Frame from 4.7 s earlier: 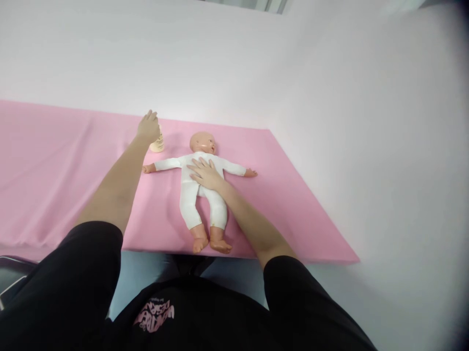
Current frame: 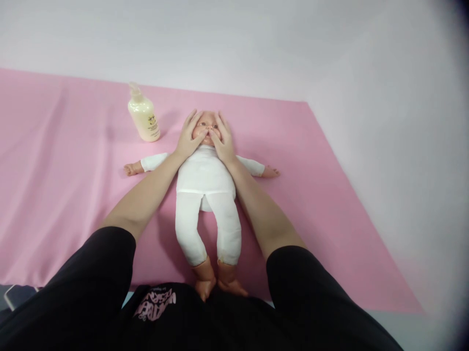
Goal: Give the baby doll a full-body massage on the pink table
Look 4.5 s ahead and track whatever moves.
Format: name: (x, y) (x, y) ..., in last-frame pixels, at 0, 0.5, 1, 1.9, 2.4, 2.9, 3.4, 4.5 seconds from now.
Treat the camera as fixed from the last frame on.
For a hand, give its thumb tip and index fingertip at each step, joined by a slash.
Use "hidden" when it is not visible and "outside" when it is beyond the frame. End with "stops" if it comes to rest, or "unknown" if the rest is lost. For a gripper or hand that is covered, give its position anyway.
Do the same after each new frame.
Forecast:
left hand: (205, 132)/(204, 112) (204, 129)/(204, 111) (204, 130)/(199, 110) (203, 129)/(198, 110) (205, 129)/(206, 112) (202, 130)/(197, 111) (204, 129)/(201, 111) (197, 124)/(197, 113)
right hand: (209, 129)/(211, 112) (209, 124)/(218, 111) (209, 125)/(219, 113) (208, 126)/(218, 117) (207, 124)/(211, 110) (209, 125)/(218, 113) (210, 127)/(215, 110) (223, 120)/(217, 115)

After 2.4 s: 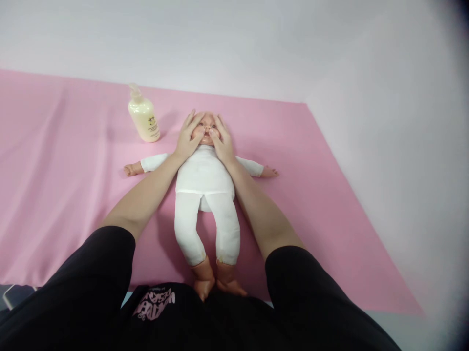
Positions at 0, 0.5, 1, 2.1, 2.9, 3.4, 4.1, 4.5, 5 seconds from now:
left hand: (204, 130)/(205, 113) (201, 131)/(197, 112) (204, 130)/(201, 112) (196, 125)/(197, 113) (196, 124)/(197, 114) (195, 123)/(197, 113) (200, 127)/(199, 112) (190, 119)/(190, 119) (206, 134)/(199, 110)
right hand: (206, 125)/(210, 111) (209, 125)/(217, 114) (209, 128)/(215, 111) (223, 121)/(216, 116) (218, 122)/(215, 117) (221, 122)/(216, 118) (219, 122)/(215, 117) (222, 123)/(214, 122) (214, 130)/(215, 116)

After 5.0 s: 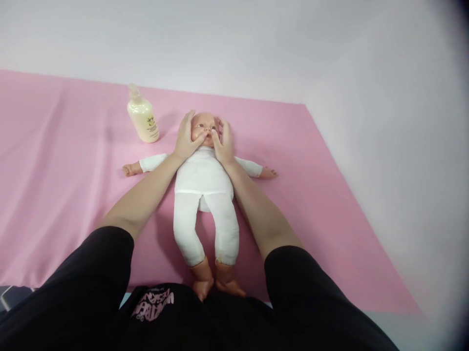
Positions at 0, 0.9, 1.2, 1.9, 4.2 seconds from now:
left hand: (205, 135)/(198, 110) (187, 122)/(187, 117) (187, 121)/(186, 120) (205, 136)/(197, 112) (187, 123)/(192, 118)
right hand: (213, 130)/(214, 117) (220, 126)/(215, 129) (218, 129)/(215, 129) (210, 130)/(214, 118) (217, 124)/(214, 123)

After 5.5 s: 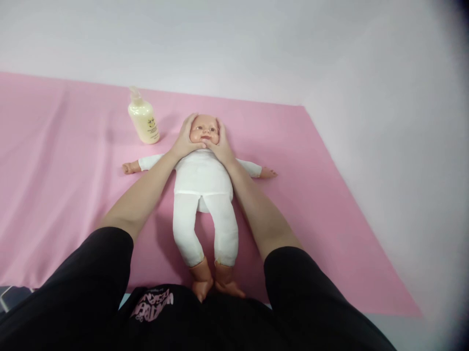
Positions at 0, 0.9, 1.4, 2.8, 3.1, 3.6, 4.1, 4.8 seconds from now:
left hand: (205, 149)/(200, 114) (199, 134)/(199, 114) (196, 131)/(199, 115) (205, 150)/(199, 112) stops
right hand: (200, 139)/(214, 116) (218, 123)/(212, 114) (217, 125)/(213, 119) (203, 145)/(216, 113) (203, 148)/(216, 114) (203, 146)/(214, 114) (206, 142)/(216, 115) (214, 144)/(218, 116)

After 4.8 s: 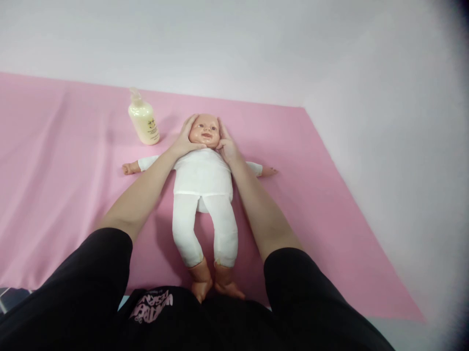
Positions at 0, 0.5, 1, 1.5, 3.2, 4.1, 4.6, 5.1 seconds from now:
left hand: (205, 148)/(199, 114) (202, 144)/(198, 115) (198, 139)/(200, 115) (198, 146)/(198, 115) (200, 141)/(200, 116) (205, 141)/(201, 114) (204, 135)/(207, 116) unknown
right hand: (214, 144)/(217, 117) (210, 144)/(216, 115) (209, 145)/(217, 116) (204, 147)/(220, 115) (208, 145)/(218, 117) (208, 143)/(215, 115) (209, 137)/(211, 116) (210, 136)/(215, 117)

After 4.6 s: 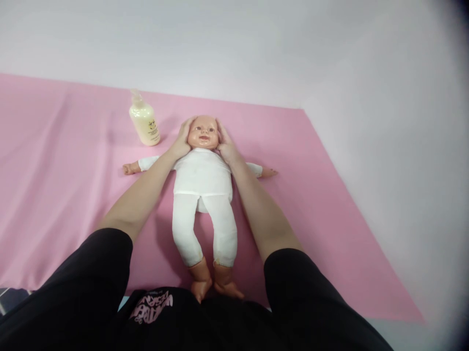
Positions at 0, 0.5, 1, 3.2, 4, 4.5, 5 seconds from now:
right hand: (208, 138)/(211, 118) (210, 137)/(215, 118) (212, 136)/(216, 117) (203, 140)/(215, 119) (211, 128)/(220, 117) unknown

